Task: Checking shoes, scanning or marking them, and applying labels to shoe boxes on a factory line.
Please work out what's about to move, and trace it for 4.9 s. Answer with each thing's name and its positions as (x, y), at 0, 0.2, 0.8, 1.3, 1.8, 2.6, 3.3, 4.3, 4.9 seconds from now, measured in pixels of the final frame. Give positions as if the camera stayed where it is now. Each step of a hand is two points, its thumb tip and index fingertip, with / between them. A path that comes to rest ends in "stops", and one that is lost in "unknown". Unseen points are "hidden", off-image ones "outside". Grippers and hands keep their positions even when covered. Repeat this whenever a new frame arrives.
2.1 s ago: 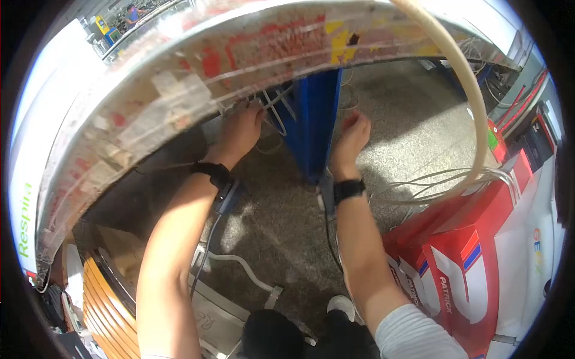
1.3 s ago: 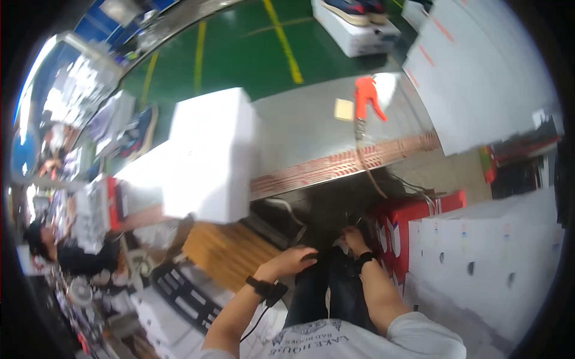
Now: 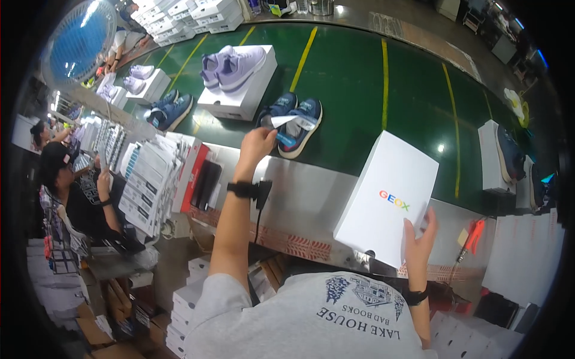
white GEOX shoe box: (388, 199) (383, 199) (389, 196) (389, 161) (397, 163) (409, 160) (411, 156) (422, 179) (430, 189)
white barcode label: (292, 121) (292, 121) (299, 127) (397, 168) (419, 171) (416, 187) (439, 188) (424, 201) (428, 206)
blue water-repellent sticker: (286, 140) (284, 143) (283, 90) (401, 103) (420, 115) (424, 136) (465, 203) (446, 155) (447, 179)
left hand: (274, 133)/(270, 138) (275, 136)/(270, 138) (275, 124)/(271, 95) (347, 140)/(323, 85) (367, 145)/(354, 101) (369, 168)/(377, 127) (406, 197)/(429, 191) (419, 143)/(411, 139) (419, 169)/(414, 165)
right hand: (406, 226)/(424, 210) (381, 249)/(400, 225) (390, 248)/(402, 227) (423, 171)/(432, 142) (424, 177)/(430, 176) (424, 195)/(436, 191) (442, 160)/(438, 146) (427, 170)/(440, 149) (442, 176)/(443, 179)

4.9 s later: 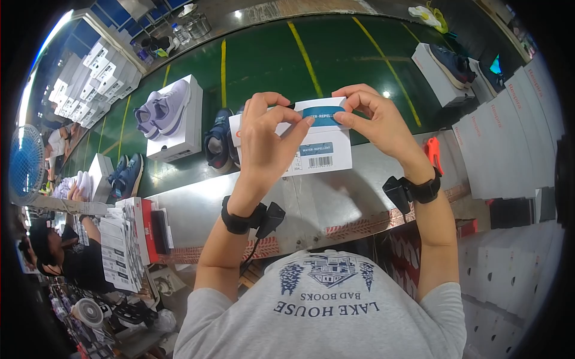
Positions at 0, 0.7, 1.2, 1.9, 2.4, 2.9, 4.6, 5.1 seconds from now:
white GEOX shoe box: (301, 139) (307, 138) (303, 135) (321, 84) (355, 90) stops
pair of navy sneakers: (220, 140) (220, 140) (220, 140) (248, 132) (248, 115) (293, 94) (310, 86) (326, 76)
white barcode label: (307, 157) (319, 153) (310, 149) (322, 119) (339, 103) stops
blue water-repellent sticker: (323, 116) (331, 116) (335, 110) (348, 107) (341, 100) stops
orange air blow gun: (433, 153) (433, 153) (433, 153) (433, 153) (433, 153) (436, 138) (420, 151) (424, 151)
left hand: (306, 124)/(297, 123) (314, 127)/(303, 124) (291, 115)/(298, 104) (262, 163)/(252, 149) (248, 126)/(239, 123) (239, 95)/(272, 91) (263, 91)/(281, 86) (269, 72)/(298, 70)
right hand: (337, 116)/(345, 118) (341, 121)/(350, 116) (317, 147)/(320, 117) (347, 111)/(351, 88) (370, 113)/(372, 99) (426, 151)/(432, 144) (420, 172)/(421, 155) (423, 162)/(431, 152)

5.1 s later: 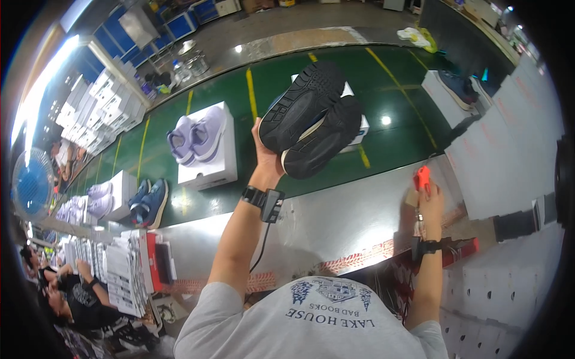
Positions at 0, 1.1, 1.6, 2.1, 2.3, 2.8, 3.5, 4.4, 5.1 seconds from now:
pair of navy sneakers: (310, 118) (335, 95) (273, 120) stops
orange air blow gun: (423, 180) (413, 192) stops
white shoe box with lavender sneakers: (206, 146) (206, 146) (206, 146) (244, 132) (271, 121) (279, 120) stops
white GEOX shoe box: hidden hidden hidden hidden (452, 200) (259, 190) (220, 199) (191, 205) (189, 202)
white barcode label: hidden hidden (145, 206) (145, 206) (145, 206) (145, 206) (145, 206) (208, 187) (217, 200)
blue water-repellent sticker: hidden hidden (144, 218) (144, 218) (144, 218) (144, 218) (141, 215) (133, 173) (153, 178)
left hand: (257, 115)/(287, 110) (337, 122)/(325, 119) (204, 163)/(196, 158) (230, 153)/(232, 148) (262, 140)/(261, 135) (172, 183)/(175, 178) (137, 220)/(132, 217) (155, 210)/(128, 181) (171, 211)/(147, 186)

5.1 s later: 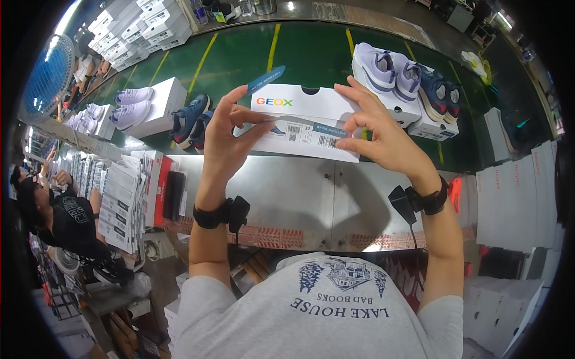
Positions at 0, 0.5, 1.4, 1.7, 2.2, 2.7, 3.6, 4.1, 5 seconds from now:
white GEOX shoe box: (305, 121) (308, 125) (343, 111) (344, 109) (347, 139) (356, 144) (380, 145) (372, 139) (353, 85)
pair of navy sneakers: (191, 122) (191, 122) (191, 122) (191, 122) (191, 122) (191, 122) (191, 122) (191, 122) (234, 122)
white barcode label: (308, 134) (316, 141) (338, 134) (322, 128) (324, 158) (324, 163) (336, 163) (329, 167) (350, 141)
blue water-repellent sticker: (266, 79) (283, 84) (356, 98) (355, 119) (338, 106) (350, 127) (362, 132) (356, 132) (365, 126)
left hand: (267, 125)/(246, 87) (276, 136)/(268, 92) (320, 147)/(337, 117) (338, 162)/(344, 131) (323, 112)/(316, 97) (331, 127)/(326, 120) (342, 136)/(339, 130) (327, 121)/(337, 109) (235, 153)/(227, 134)
right hand: (340, 146)/(355, 141) (347, 149)/(361, 144) (366, 111)/(362, 98) (360, 103)/(358, 86) (339, 137)/(351, 103) (361, 130)/(369, 131) (369, 136)/(378, 135) (347, 154)/(365, 121) (368, 139)/(374, 119)

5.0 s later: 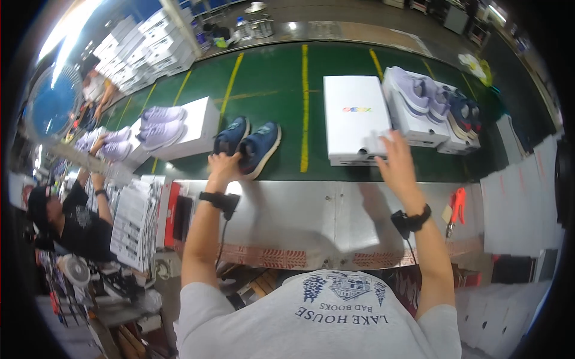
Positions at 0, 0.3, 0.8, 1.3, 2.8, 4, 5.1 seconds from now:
orange air blow gun: (458, 205) (458, 205) (467, 205) (432, 204) (461, 190) (452, 206) (452, 206)
white GEOX shoe box: (358, 118) (380, 108) (419, 116) (419, 116) (419, 116) (381, 129) (395, 121)
pair of navy sneakers: (247, 146) (255, 145) (281, 122) (342, 127) (349, 131) (379, 102) (405, 100)
white barcode label: (361, 162) (371, 148) (394, 151) stops
blue water-repellent sticker: (395, 144) (388, 142) (416, 147) stops
left hand: (249, 177)/(240, 158) (258, 176)/(254, 157) (264, 118)/(269, 128) (286, 118)/(310, 115) (309, 132)/(332, 128) (375, 136)/(362, 110) (356, 177)/(351, 168)
right hand: (379, 159)/(383, 139) (382, 156)/(383, 136) (459, 206)/(467, 205) (424, 225)/(416, 205) (456, 198)/(462, 192) (410, 198)/(412, 192) (419, 194)/(421, 192)

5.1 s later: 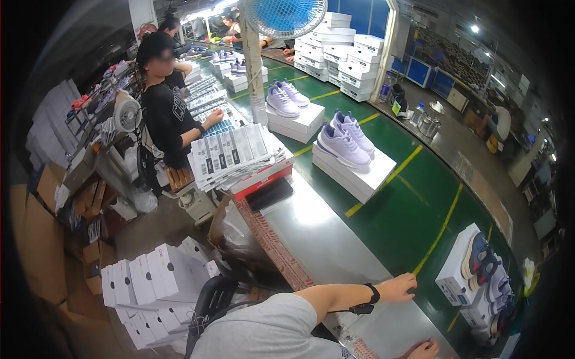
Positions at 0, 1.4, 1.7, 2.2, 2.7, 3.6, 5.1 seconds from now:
left hand: (411, 296)/(413, 287) (406, 295)/(408, 292) (404, 294)/(406, 292) (400, 283)/(407, 281) (399, 283)/(405, 282) (400, 293)/(407, 291) (401, 292)/(404, 292)

